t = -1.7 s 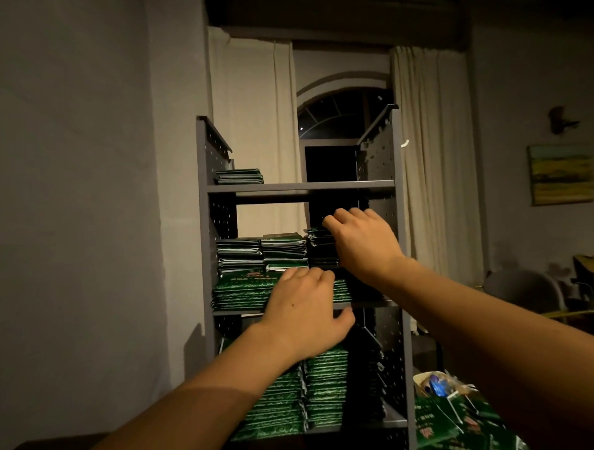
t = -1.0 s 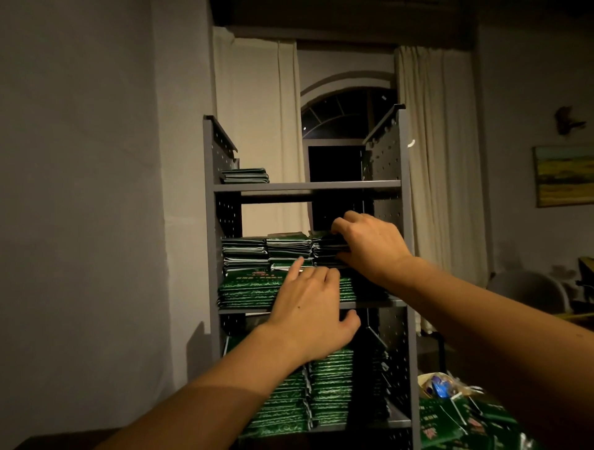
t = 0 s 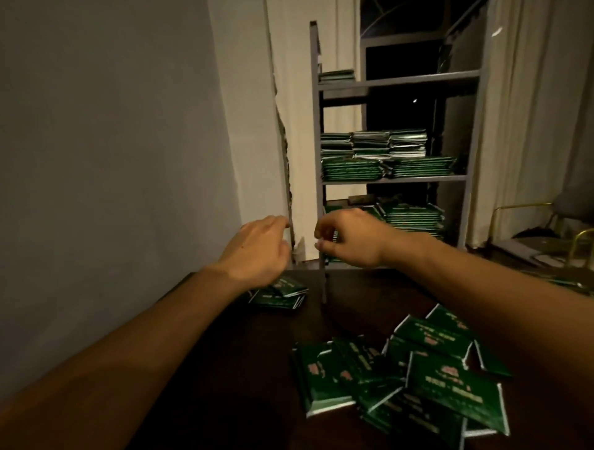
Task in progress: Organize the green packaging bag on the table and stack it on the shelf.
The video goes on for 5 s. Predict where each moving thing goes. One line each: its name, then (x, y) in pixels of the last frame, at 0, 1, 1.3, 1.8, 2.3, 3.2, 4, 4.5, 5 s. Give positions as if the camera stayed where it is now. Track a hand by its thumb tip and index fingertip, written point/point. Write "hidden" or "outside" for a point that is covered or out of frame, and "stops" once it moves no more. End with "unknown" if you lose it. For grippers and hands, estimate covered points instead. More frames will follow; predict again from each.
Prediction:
first bunch of green packets: (288, 286) (288, 286) (192, 288) (199, 302) (249, 343) (348, 351) (356, 336) (356, 337) (394, 325)
third bunch of green packets: hidden (180, 307) (180, 307) (195, 315) (212, 326) (280, 346) stops
green packet: hidden (170, 344) (186, 350) (197, 363) (236, 416) (328, 440) stops
green packet: hidden hidden hidden (151, 323) (176, 358) (243, 354) stops
green packet: hidden (215, 284) (205, 285) (215, 287) (247, 310) (273, 317) stops
green packet: hidden hidden hidden hidden hidden (378, 392) (405, 390) stops
left hand: (286, 238)/(289, 220) (173, 330)/(174, 298) (200, 322)/(193, 280) (216, 324)/(216, 295) (260, 369)/(251, 318) (333, 349)/(339, 333) (348, 326)/(344, 321) (346, 327)/(342, 324) (356, 306)/(372, 321)
right hand: (313, 243)/(316, 238) (244, 300)/(263, 275) (224, 302)/(240, 269) (218, 326)/(225, 292) (273, 364)/(273, 313) (374, 392)/(363, 325) (409, 385)/(394, 344) (407, 344)/(399, 342) (422, 298)/(408, 303)

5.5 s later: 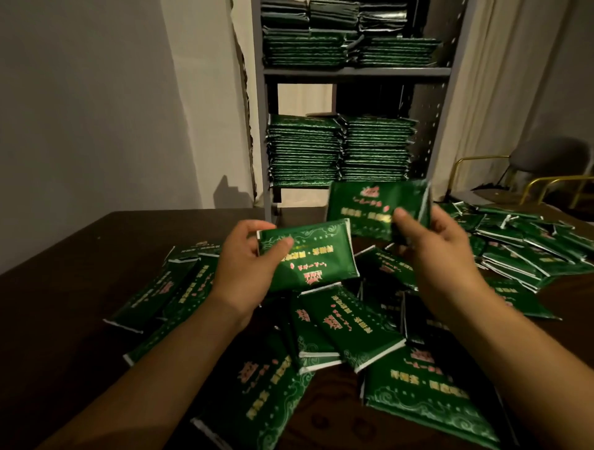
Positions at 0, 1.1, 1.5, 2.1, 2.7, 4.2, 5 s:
first bunch of green packets: (309, 255) (316, 268) (321, 258) (282, 248) (279, 237) (330, 271) (324, 234)
green packet: (355, 327) (355, 327) (355, 327) (321, 318) (339, 253) hidden hidden
left hand: (291, 240)/(278, 228) (312, 240)/(321, 237) (318, 259)/(305, 230) (277, 239)/(264, 233) (280, 237)/(272, 226) (309, 270)/(296, 235) (306, 247)/(303, 214)
right hand: (398, 214)/(391, 206) (338, 250)/(343, 249) (345, 244)/(349, 225) (286, 359)/(302, 293) (373, 248)/(358, 234) (343, 281)/(343, 247) (356, 247)/(346, 213)

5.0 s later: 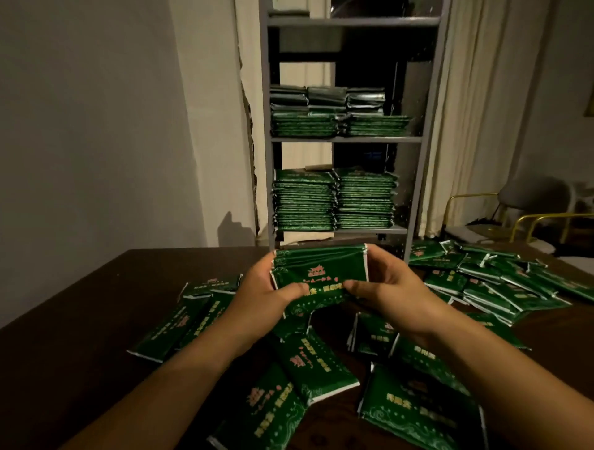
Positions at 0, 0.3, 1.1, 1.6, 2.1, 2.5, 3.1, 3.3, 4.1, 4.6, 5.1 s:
first bunch of green packets: (320, 276) (328, 251) (329, 142) (318, 112) (309, 105) (306, 111) (307, 104) stops
second bunch of green packets: hidden (289, 309) (289, 309) (289, 309) (289, 309) (289, 309) (289, 309) (289, 309) (289, 309) (297, 315) (308, 303)
left hand: (306, 286)/(304, 257) (313, 252)/(301, 221) (311, 124)/(294, 110) (285, 81)/(295, 94) (293, 100)/(300, 79) (290, 109)/(296, 87) (279, 103)/(289, 87) (277, 117)/(288, 107) (271, 286)/(280, 278) (298, 317)/(290, 299) (277, 309)/(278, 316)
right hand: (348, 286)/(339, 257) (364, 254)/(356, 233) (371, 112)/(388, 97) (360, 112)/(358, 86) (330, 106)/(326, 85) (320, 117)/(325, 99) (324, 100)/(332, 95) (316, 113)/(321, 108) (308, 294)/(315, 291) (298, 359)/(314, 324) (315, 319)/(325, 292)

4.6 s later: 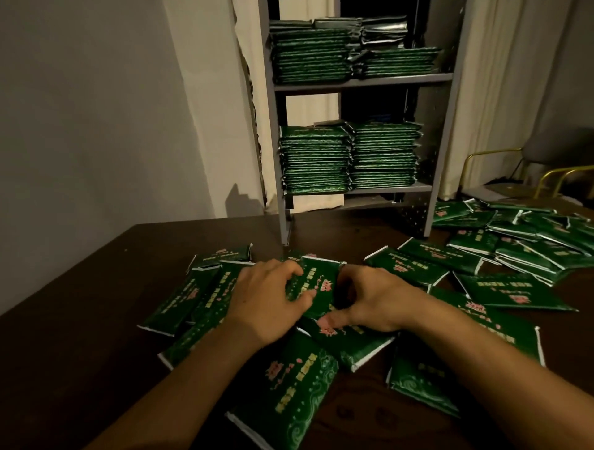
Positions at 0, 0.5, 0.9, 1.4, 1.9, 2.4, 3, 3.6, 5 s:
second bunch of green packets: (314, 283) (325, 270) (336, 238) (310, 257) (261, 241) (252, 239) (277, 240) (313, 265) (321, 252)
green packet: (353, 340) (353, 340) (319, 265) (277, 244) hidden hidden hidden hidden hidden
left hand: (315, 285)/(306, 266) (292, 278)/(294, 285) (324, 269)/(329, 261) (267, 243)/(279, 249) (249, 237)/(249, 226) (240, 236)/(239, 230) (274, 247)/(271, 234) (306, 276)/(298, 249) (303, 271)/(301, 230)
right hand: (317, 328)/(333, 292) (334, 286)/(343, 257) (345, 237)/(362, 224) (354, 249)/(348, 231) (294, 323)/(306, 270) (300, 295)/(304, 253) (348, 251)/(341, 234) (341, 280)/(340, 241) (347, 263)/(337, 224)

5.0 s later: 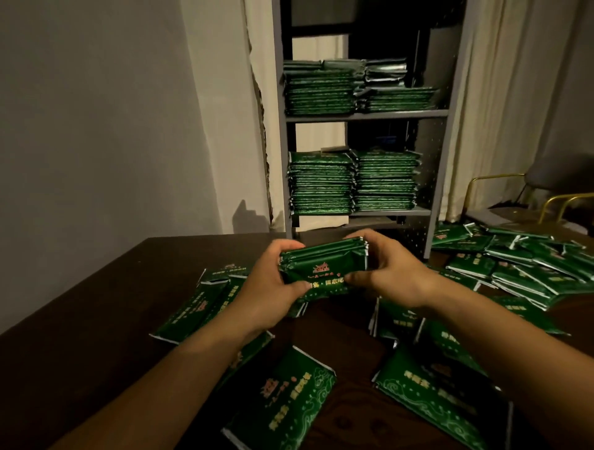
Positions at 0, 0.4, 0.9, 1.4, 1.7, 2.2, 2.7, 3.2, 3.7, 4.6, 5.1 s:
second bunch of green packets: (324, 269) (347, 225) (383, 145) (405, 101) (410, 77) (394, 67) (385, 83) (395, 71) (401, 74) stops
left hand: (307, 287)/(306, 248) (327, 237)/(323, 207) (374, 114)/(363, 120) (402, 79)/(392, 100) (388, 36)/(402, 62) (401, 108)/(391, 87) (385, 125)/(382, 108) (393, 92)/(384, 80) (366, 96)/(356, 82) (212, 303)/(225, 285) (242, 293)/(247, 268)
right hand: (349, 280)/(340, 244) (380, 230)/(374, 196) (436, 118)/(429, 100) (459, 111)/(451, 70) (456, 84)/(464, 46) (421, 68)/(421, 43) (403, 82)/(398, 55) (412, 69)/(413, 52) (401, 95)/(401, 94) (263, 338)/(268, 302) (240, 316)/(247, 267)

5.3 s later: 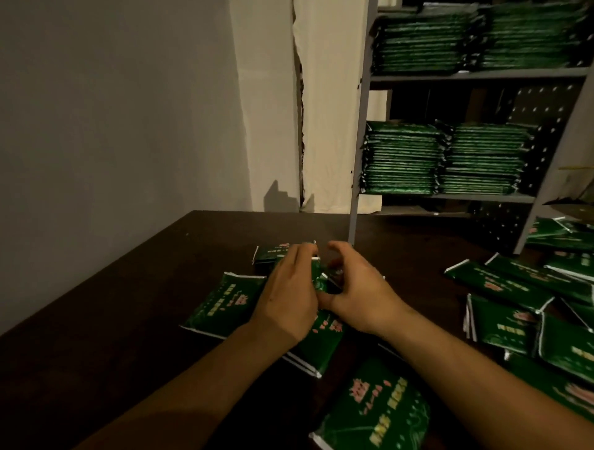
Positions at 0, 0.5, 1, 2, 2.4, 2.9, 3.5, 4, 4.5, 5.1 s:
third bunch of green packets: (317, 278) (302, 287) (318, 287) (323, 266) (265, 228) (276, 237) (278, 242) (343, 259) (384, 291) (399, 224)
green packet: (317, 341) (317, 341) (321, 310) (334, 272) (267, 233) (278, 242) (286, 250) hidden hidden hidden
left hand: (313, 277)/(322, 249) (280, 252)/(289, 245) (326, 268)/(302, 234) (296, 249)/(301, 243) (246, 223)/(246, 218) (261, 236)/(255, 230) (278, 255)/(258, 230) (338, 282)/(320, 249) (360, 305)/(363, 263) (388, 204)/(380, 205)
right hand: (310, 293)/(322, 242) (308, 307)/(320, 240) (326, 270)/(331, 238) (348, 259)/(330, 259) (354, 251)/(381, 233) (327, 304)/(351, 267) (391, 263)/(376, 238) (362, 262)/(372, 222) (409, 305)/(405, 245) (437, 231)/(423, 213)

